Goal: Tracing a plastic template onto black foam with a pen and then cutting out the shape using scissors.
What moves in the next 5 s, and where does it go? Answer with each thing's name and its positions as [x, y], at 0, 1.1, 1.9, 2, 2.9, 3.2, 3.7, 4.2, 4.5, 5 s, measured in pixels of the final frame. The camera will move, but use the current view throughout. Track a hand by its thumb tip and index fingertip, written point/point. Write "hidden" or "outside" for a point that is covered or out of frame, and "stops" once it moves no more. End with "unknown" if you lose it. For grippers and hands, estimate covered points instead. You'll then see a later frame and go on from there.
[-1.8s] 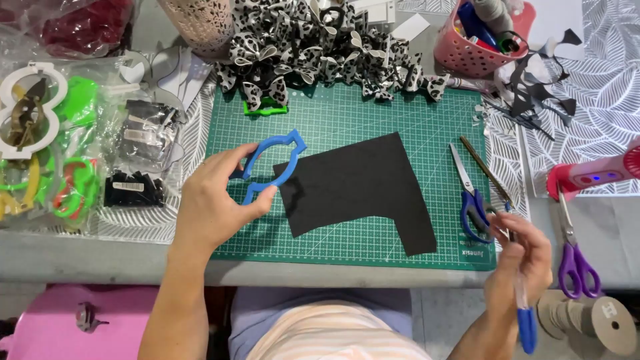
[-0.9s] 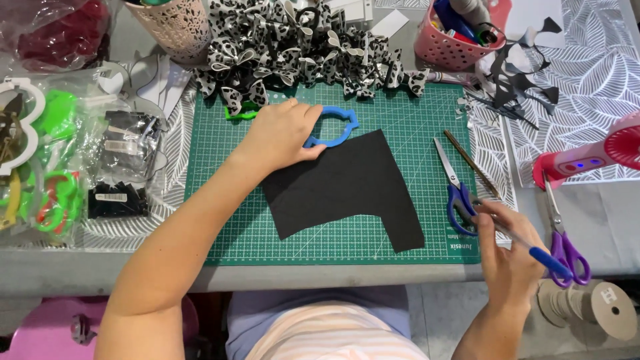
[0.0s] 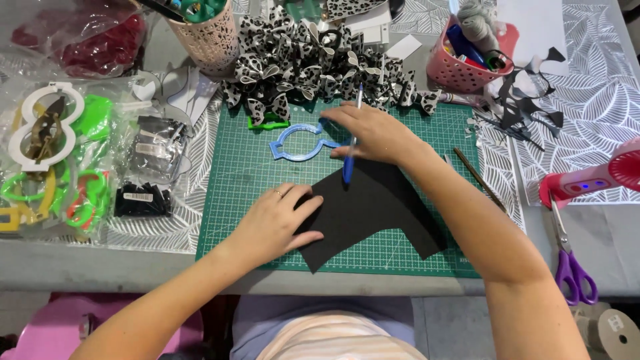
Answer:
blue bow-shaped plastic template: [323, 135] [470, 154] stops
small green plastic template: [267, 123] [280, 123] [381, 229] [379, 233] [359, 202] [313, 212] stops
black foam sheet: [362, 203] [344, 177] stops
blue-capped ballpoint pen: [353, 137] [463, 164] [415, 247] [413, 249] [408, 216] [364, 215] [363, 214] [361, 214] [361, 215] [368, 213]
left hand: [320, 234]/[319, 199] [281, 136]/[270, 137] [378, 229]/[369, 227] [380, 236]/[373, 226] [281, 186]/[294, 164] [307, 232]/[308, 202] [312, 234]/[307, 208] [317, 234]/[308, 208] [321, 227]/[310, 205] [324, 223]/[316, 208]
right hand: [329, 156]/[324, 115] [433, 156]/[437, 146] [386, 235]/[383, 219] [388, 237]/[386, 227] [381, 204]/[376, 192] [337, 215]/[332, 205] [335, 219]/[333, 199] [333, 218]/[332, 197] stops

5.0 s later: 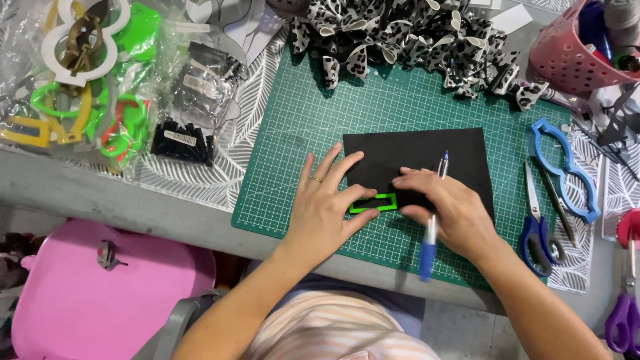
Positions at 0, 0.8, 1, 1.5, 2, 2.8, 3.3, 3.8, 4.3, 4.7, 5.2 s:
small green plastic template: [373, 203] [364, 204] [365, 205] [365, 204] [356, 206] [357, 209] [356, 209] [363, 206] stops
blue-capped ballpoint pen: [434, 214] [443, 215] [437, 227] [432, 235] [425, 233] [429, 220] [424, 215] [420, 190] [421, 179] stops
right hand: [396, 206]/[397, 184] [376, 205]/[394, 203] [375, 209]/[391, 209] [369, 213]/[380, 215] [361, 214]/[373, 214] [365, 212]/[380, 208] [364, 211]/[376, 208] [362, 208]/[376, 200] [372, 202]/[384, 196] stops

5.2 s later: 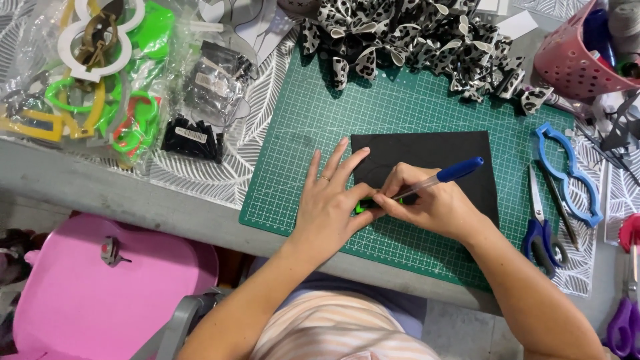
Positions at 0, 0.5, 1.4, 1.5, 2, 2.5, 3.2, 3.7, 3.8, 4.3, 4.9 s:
small green plastic template: [367, 206] [379, 203] [376, 202] [378, 202] [378, 203] [379, 204] [378, 204] [379, 204] [376, 205] [379, 204] [366, 181]
blue-capped ballpoint pen: [427, 182] [467, 198] [446, 225] [449, 223] [426, 208] [421, 184] [430, 177] [435, 177] [434, 179] [430, 174] [588, 159]
left hand: [376, 212]/[372, 196] [385, 212]/[377, 195] [383, 211]/[377, 193] [383, 211]/[378, 193] [384, 212]/[378, 196] [384, 214]/[376, 197] [385, 213]/[377, 196] [384, 213]/[377, 197] [383, 213]/[377, 196] [385, 213]/[377, 196] [365, 190]/[366, 172]
right hand: [378, 201]/[390, 198] [400, 198]/[416, 196] [391, 207]/[402, 211] [396, 203]/[407, 208] [396, 197]/[409, 203] [392, 197]/[404, 191] [392, 195]/[405, 193] [393, 196]/[406, 195] [386, 199]/[399, 196] [389, 197]/[401, 194] [531, 141]/[562, 139]

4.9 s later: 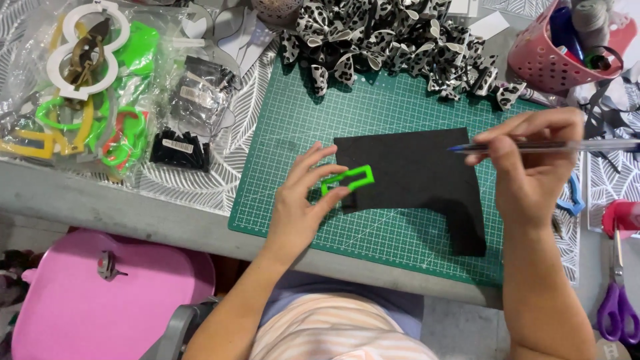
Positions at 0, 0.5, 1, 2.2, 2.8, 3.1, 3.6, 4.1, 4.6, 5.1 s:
small green plastic template: [347, 181] [397, 209] [405, 197] [405, 197] [396, 196] [387, 200] [386, 200] [396, 198] [391, 200] [397, 199]
blue-capped ballpoint pen: [550, 147] [438, 222] [442, 210] [549, 202] [468, 199] [454, 207] [452, 209] [460, 199] [454, 195] [457, 166]
left hand: [347, 190]/[347, 172] [397, 219]/[396, 192] [389, 219]/[384, 178] [406, 205]/[401, 191] [400, 204]/[398, 188] [397, 205]/[397, 187] [396, 206]/[396, 188] [400, 205]/[398, 189] [396, 207]/[395, 190] [401, 205]/[398, 189]
right hand: [498, 133]/[525, 130] [412, 211]/[404, 199] [417, 207]/[414, 194] [504, 172]/[463, 193] [408, 193]/[428, 191] [396, 197]/[410, 195] [395, 201]/[408, 198] [405, 195]/[418, 192] [398, 196]/[409, 191] [407, 184]/[418, 180]

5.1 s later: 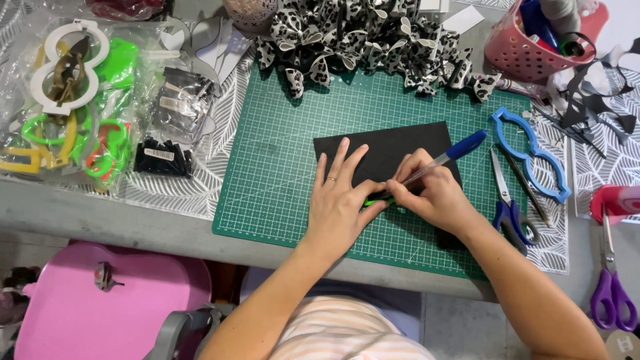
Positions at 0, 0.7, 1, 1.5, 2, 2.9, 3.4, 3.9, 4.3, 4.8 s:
blue-capped ballpoint pen: [437, 162] [437, 162] [434, 173] [469, 165] [447, 209] [426, 197] [421, 181] [431, 174] [440, 163] [443, 161]
right hand: [390, 183]/[400, 178] [389, 185]/[398, 182] [382, 194]/[392, 188] [410, 174]/[424, 173] [406, 193]/[415, 196] [404, 188]/[410, 193] [401, 190]/[407, 184] [396, 189]/[406, 186] [399, 183]/[414, 180] [401, 182]/[416, 180]

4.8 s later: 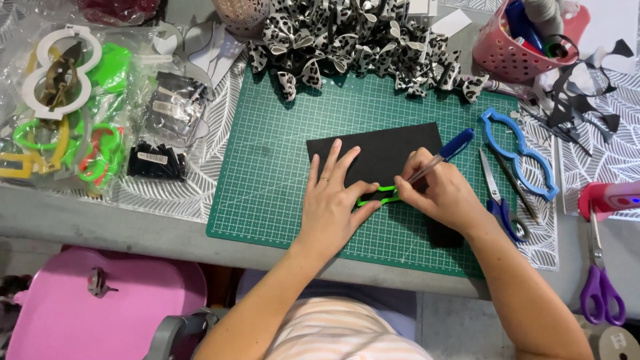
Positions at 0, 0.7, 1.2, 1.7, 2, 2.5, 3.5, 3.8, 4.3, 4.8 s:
small green plastic template: [380, 195] [379, 196] [378, 203] [387, 263] [423, 236] [477, 216] [403, 187] [467, 187] [406, 177] [375, 183]
black foam sheet: [382, 162] [382, 162] [382, 162] [382, 162] [382, 162] [372, 176] [379, 205] [374, 201] [385, 210] [380, 214]
blue-capped ballpoint pen: [434, 161] [432, 161] [512, 166] [433, 271] [480, 248] [517, 257] [438, 223] [506, 229] [457, 194] [424, 189]
left hand: [381, 204]/[375, 189] [382, 204]/[375, 188] [380, 211]/[376, 194] [382, 272]/[382, 248] [372, 236]/[369, 208] [337, 229]/[332, 212] [362, 239]/[366, 219] [366, 256]/[371, 209] [364, 225]/[357, 181] [361, 194]/[359, 165]
right hand: [394, 182]/[409, 179] [391, 184]/[404, 179] [445, 161]/[454, 152] [396, 274]/[392, 249] [435, 248]/[433, 223] [482, 232]/[493, 217] [407, 205]/[419, 190] [468, 204]/[487, 193] [424, 189]/[423, 168] [390, 195]/[389, 174]

